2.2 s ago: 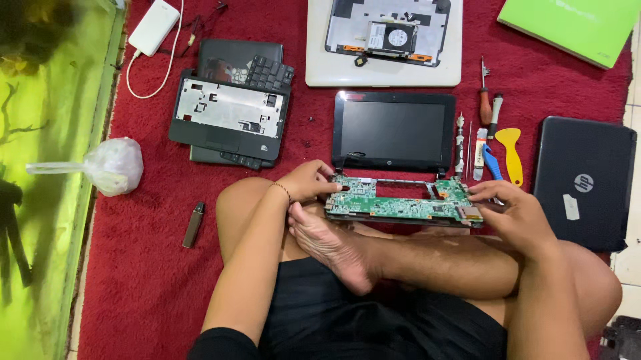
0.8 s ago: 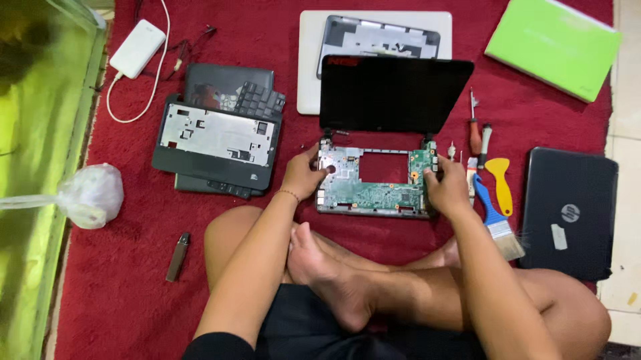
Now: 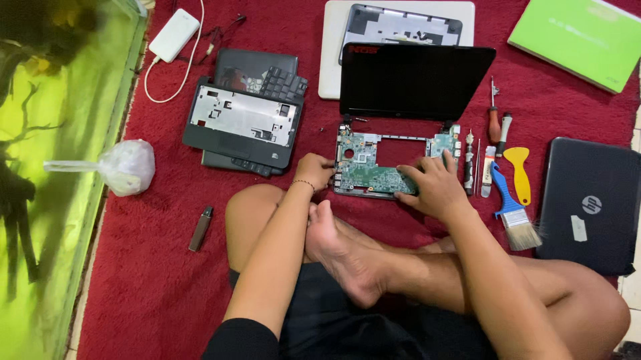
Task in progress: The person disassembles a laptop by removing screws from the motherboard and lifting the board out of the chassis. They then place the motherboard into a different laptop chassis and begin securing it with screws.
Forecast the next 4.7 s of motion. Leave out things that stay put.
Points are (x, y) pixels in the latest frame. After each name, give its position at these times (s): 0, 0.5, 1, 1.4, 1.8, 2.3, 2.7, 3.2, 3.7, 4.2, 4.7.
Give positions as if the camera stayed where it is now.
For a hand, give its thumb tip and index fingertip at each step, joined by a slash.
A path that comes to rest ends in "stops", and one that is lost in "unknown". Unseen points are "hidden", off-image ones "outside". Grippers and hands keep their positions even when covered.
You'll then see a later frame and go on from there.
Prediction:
left hand: (330, 170)/(332, 163) (330, 169)/(332, 164) (331, 166)/(333, 164) (333, 170)/(333, 165) (327, 171)/(332, 165) (326, 174)/(331, 167) (325, 175)/(330, 168) (324, 178)/(330, 168) (323, 181)/(330, 171) (325, 180)/(325, 178) (326, 182)/(329, 177)

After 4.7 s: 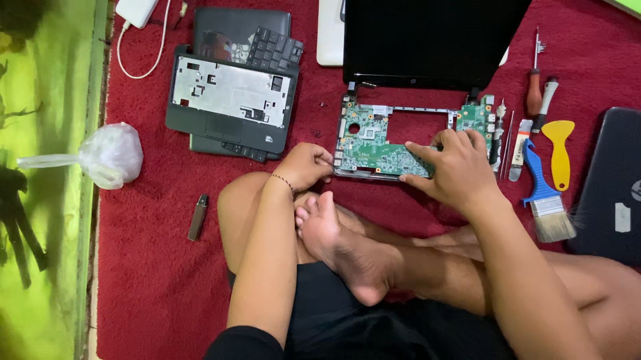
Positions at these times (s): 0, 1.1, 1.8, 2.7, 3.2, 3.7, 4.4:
left hand: (329, 170)/(332, 164) (341, 158)/(332, 140) (354, 165)/(367, 150) (359, 169)/(368, 151) (360, 168)/(366, 149) (344, 152)/(350, 140) (350, 158)/(361, 147)
right hand: (403, 178)/(410, 149) (398, 175)/(397, 159) (441, 164)/(457, 142) (461, 170)/(468, 155) (450, 169)/(454, 152) (436, 187)/(444, 156) (391, 136)/(398, 113)

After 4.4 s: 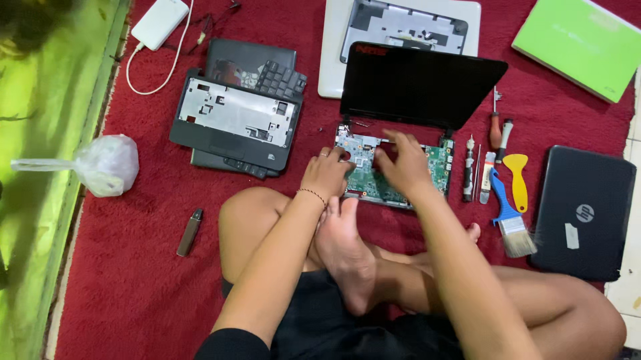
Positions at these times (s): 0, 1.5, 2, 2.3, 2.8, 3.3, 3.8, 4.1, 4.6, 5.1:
left hand: (341, 178)/(351, 168) (340, 167)/(349, 147) (341, 169)/(344, 147) (344, 168)/(349, 137) (344, 166)/(345, 139) (342, 162)/(340, 139) (340, 153)/(347, 132) (344, 151)/(347, 137) (345, 153)/(348, 144) (344, 155)/(348, 146)
right hand: (379, 158)/(386, 139) (360, 147)/(361, 142) (359, 152)/(361, 143) (371, 134)/(372, 131) (364, 143)/(366, 135) (365, 164)/(380, 170) (364, 165)/(379, 165) (365, 169)/(383, 175) (370, 174)/(386, 178) (370, 173)/(387, 180)

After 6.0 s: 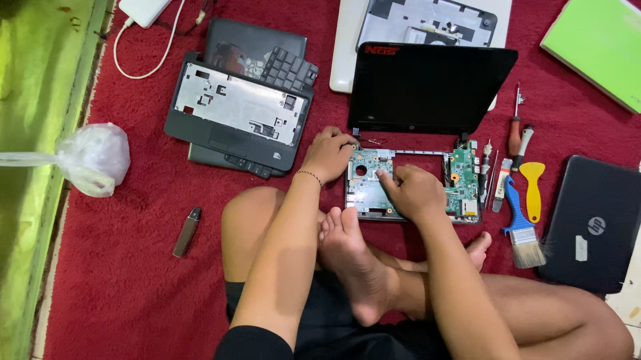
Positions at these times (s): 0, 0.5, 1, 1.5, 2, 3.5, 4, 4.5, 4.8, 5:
green laptop motherboard: (410, 194) (413, 194) (417, 195) (420, 197) (422, 204) (415, 206) (414, 199) stops
left hand: (349, 150)/(354, 146) (343, 157)/(350, 145) (341, 165)/(350, 145) (346, 166)/(353, 147) (345, 167)/(358, 153) (349, 168)/(356, 162) (348, 160)/(351, 156) (344, 163)/(345, 155) (345, 170)/(347, 158) (345, 170)/(347, 158)
right hand: (381, 176)/(399, 187) (382, 172)/(402, 185) (379, 178)/(395, 180) (392, 175)/(411, 188) (393, 189)/(413, 202) (388, 194)/(407, 201) (385, 184)/(405, 193) stops

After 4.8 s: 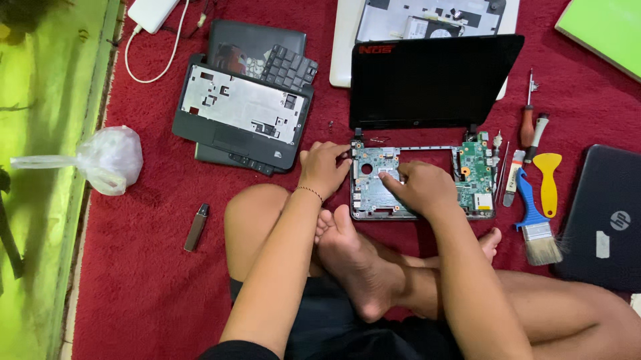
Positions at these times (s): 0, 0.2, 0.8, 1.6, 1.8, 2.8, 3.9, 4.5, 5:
open black laptop chassis with screen: (419, 112) (419, 112) (419, 112) (420, 112) (429, 111) (431, 88) stops
green laptop motherboard: (420, 192) (421, 192) (411, 197) (408, 197) (407, 195) (414, 174) stops
left hand: (348, 166)/(349, 154) (347, 166)/(350, 154) (350, 170)/(347, 151) (354, 175)/(347, 147) (353, 168)/(351, 143) (360, 157)/(360, 139) (364, 147)/(370, 125) stops
right hand: (385, 178)/(405, 186) (386, 180)/(405, 188) (376, 182)/(398, 181) (459, 193)/(465, 173) (457, 189)/(473, 161) (460, 166)/(468, 153) (380, 131)/(382, 124) (386, 127)/(386, 121) (387, 128)/(387, 122)

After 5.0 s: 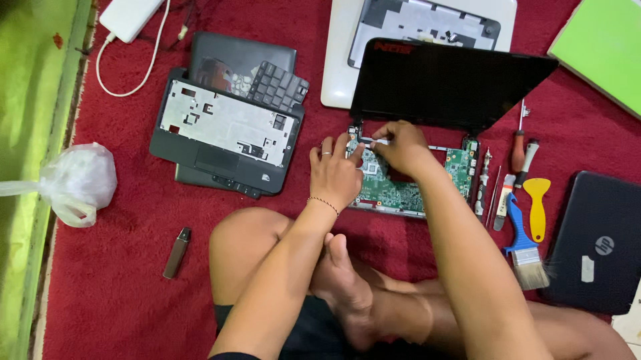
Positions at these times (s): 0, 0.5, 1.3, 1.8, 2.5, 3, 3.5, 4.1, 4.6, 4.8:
left hand: (355, 171)/(362, 149) (353, 171)/(362, 148) (343, 168)/(350, 136) (348, 287)/(350, 262) (386, 182)/(389, 160) (350, 144)/(355, 143) (355, 142)/(357, 142) stops
right hand: (379, 146)/(379, 140) (378, 147)/(377, 141) (375, 166)/(370, 145) (378, 159)/(371, 141) (382, 169)/(373, 151) (375, 154)/(371, 144) (372, 146)/(375, 142) stops

